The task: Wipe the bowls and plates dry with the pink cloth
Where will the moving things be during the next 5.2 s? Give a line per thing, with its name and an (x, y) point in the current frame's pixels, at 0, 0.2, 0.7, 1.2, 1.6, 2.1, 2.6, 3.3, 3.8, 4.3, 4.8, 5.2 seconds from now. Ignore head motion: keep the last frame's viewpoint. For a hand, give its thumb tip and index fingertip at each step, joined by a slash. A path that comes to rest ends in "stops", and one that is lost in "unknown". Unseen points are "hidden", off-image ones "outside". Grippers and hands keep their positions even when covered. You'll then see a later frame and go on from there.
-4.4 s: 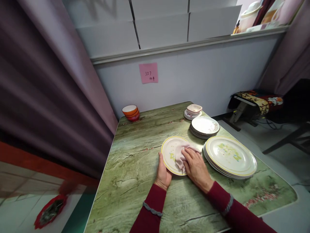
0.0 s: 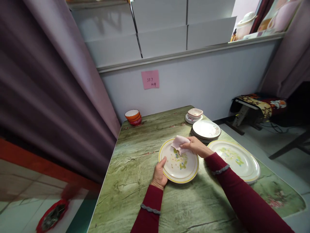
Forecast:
round yellow-rimmed floral plate: (179, 160) (171, 152) (168, 146) (180, 160) (172, 153) (171, 148) (176, 158) (169, 150) (167, 145) (169, 150) (169, 150) (165, 146)
pink cloth: (180, 143) (180, 141) (179, 151) (184, 144) (182, 144) (182, 151) (186, 147) (179, 141) (179, 141) (179, 140) (179, 142) (176, 143)
left hand: (167, 157)/(172, 152) (160, 153)/(165, 148) (163, 154)/(166, 147) (165, 155)/(170, 150) (157, 153)/(163, 147) (160, 154)/(164, 147) (163, 155)/(169, 151) (157, 147)/(162, 144) (159, 148)/(161, 144) (158, 149)/(161, 146) (152, 148)/(159, 144) (155, 149)/(157, 145)
right hand: (180, 146)/(180, 145) (178, 145)/(178, 144) (177, 150)/(176, 149) (184, 147)/(184, 148) (180, 146)/(179, 145) (179, 152)/(178, 150) (185, 151)/(183, 150) (178, 144)/(177, 143) (176, 143)/(174, 141) (176, 144)/(174, 143) (178, 145)/(176, 144) (174, 145)/(171, 144)

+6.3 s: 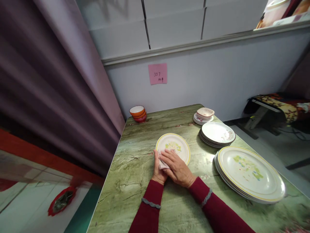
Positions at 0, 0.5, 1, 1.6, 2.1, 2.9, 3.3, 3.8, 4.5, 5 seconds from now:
round yellow-rimmed floral plate: (173, 150) (169, 149) (173, 150) (172, 152) (177, 156) (171, 148) (180, 152) (181, 159) (170, 147) (178, 154)
pink cloth: (164, 161) (177, 153) (165, 161) (178, 157) (163, 155) (179, 164) (193, 157) (191, 148) (176, 178) (185, 150)
left hand: (157, 150)/(171, 147) (152, 150)/(163, 142) (154, 150)/(169, 145) (153, 150)/(165, 142) (157, 150)/(169, 145) (156, 151)/(165, 143) (157, 150)/(169, 145) (165, 151)/(175, 147) (156, 151)/(166, 144) (163, 151)/(173, 147)
right hand: (165, 169)/(160, 156) (180, 152)/(177, 142) (164, 164)/(158, 154) (178, 158)/(175, 148) (163, 161)/(157, 148) (178, 157)/(177, 154) (190, 153)/(189, 151) (188, 147)/(188, 148) (172, 172)/(171, 171) (186, 150)/(188, 139)

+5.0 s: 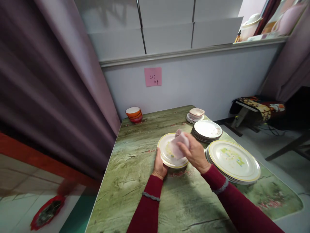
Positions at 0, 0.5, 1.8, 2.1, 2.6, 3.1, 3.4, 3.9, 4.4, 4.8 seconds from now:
round yellow-rimmed floral plate: (173, 150) (176, 152) (179, 154) (174, 150) (178, 153) (178, 154) (181, 159) (171, 148) (175, 144) (184, 155)
pink cloth: (179, 144) (177, 152) (162, 145) (178, 145) (164, 147) (182, 131) (182, 141) (186, 148) (190, 151) (194, 142)
left hand: (160, 148)/(169, 144) (162, 147)/(171, 144) (159, 148)/(170, 144) (156, 148)/(166, 142) (159, 148)/(170, 144) (169, 151)/(171, 147) (170, 152)/(174, 149) (159, 148)/(164, 143) (170, 151)/(171, 145) (162, 148)/(172, 145)
right hand: (180, 143)/(182, 134) (180, 156)/(181, 144) (167, 154)/(161, 149) (180, 150)/(177, 145) (168, 153)/(163, 149) (183, 139)/(182, 133) (182, 145)/(182, 142) (182, 145)/(180, 146) (186, 145)/(185, 142) (190, 143)/(189, 142)

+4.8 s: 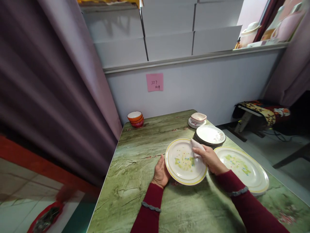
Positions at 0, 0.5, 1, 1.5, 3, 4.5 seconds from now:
round yellow-rimmed floral plate: (186, 161) (189, 175) (179, 159) (177, 153) (179, 160) (175, 157)
pink cloth: (197, 148) (183, 150) (190, 145) (194, 154) (180, 161) (183, 157)
left hand: (164, 154)/(174, 151) (172, 164)/(181, 160) (169, 158)/(171, 152) (169, 157)/(171, 151) (164, 153)/(174, 150) (157, 155)/(167, 149)
right hand: (193, 149)/(192, 148) (184, 156)/(182, 155) (187, 147)/(187, 149) (190, 152)/(189, 148) (182, 165)/(181, 157) (184, 162)/(181, 156)

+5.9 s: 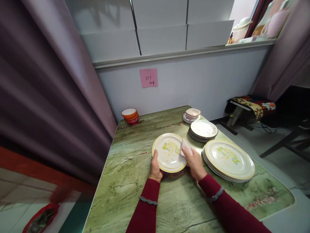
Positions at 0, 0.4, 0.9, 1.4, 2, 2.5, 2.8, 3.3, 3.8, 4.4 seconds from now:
round yellow-rimmed floral plate: (170, 152) (166, 144) (174, 146) (178, 157) (165, 146) (175, 142) (177, 150) (171, 148) (173, 153) (179, 159)
pink cloth: (186, 148) (179, 159) (187, 157) (184, 141) (179, 156) (189, 151) (187, 154) (184, 152) (174, 150) (162, 159)
left hand: (157, 149)/(163, 145) (157, 149)/(164, 144) (165, 153)/(167, 146) (164, 151)/(168, 150) (150, 151)/(156, 144) (159, 149)/(165, 147) (153, 149)/(167, 145) (157, 150)/(162, 144) (160, 150)/(168, 145) (159, 153)/(170, 151)
right hand: (182, 148)/(181, 149) (175, 154)/(174, 153) (182, 150)/(181, 149) (183, 147)/(183, 146) (173, 154)/(173, 154) (181, 150)/(182, 150) (191, 155)/(184, 148) (191, 155)/(182, 146) (178, 149)/(178, 139) (167, 170)/(158, 161)

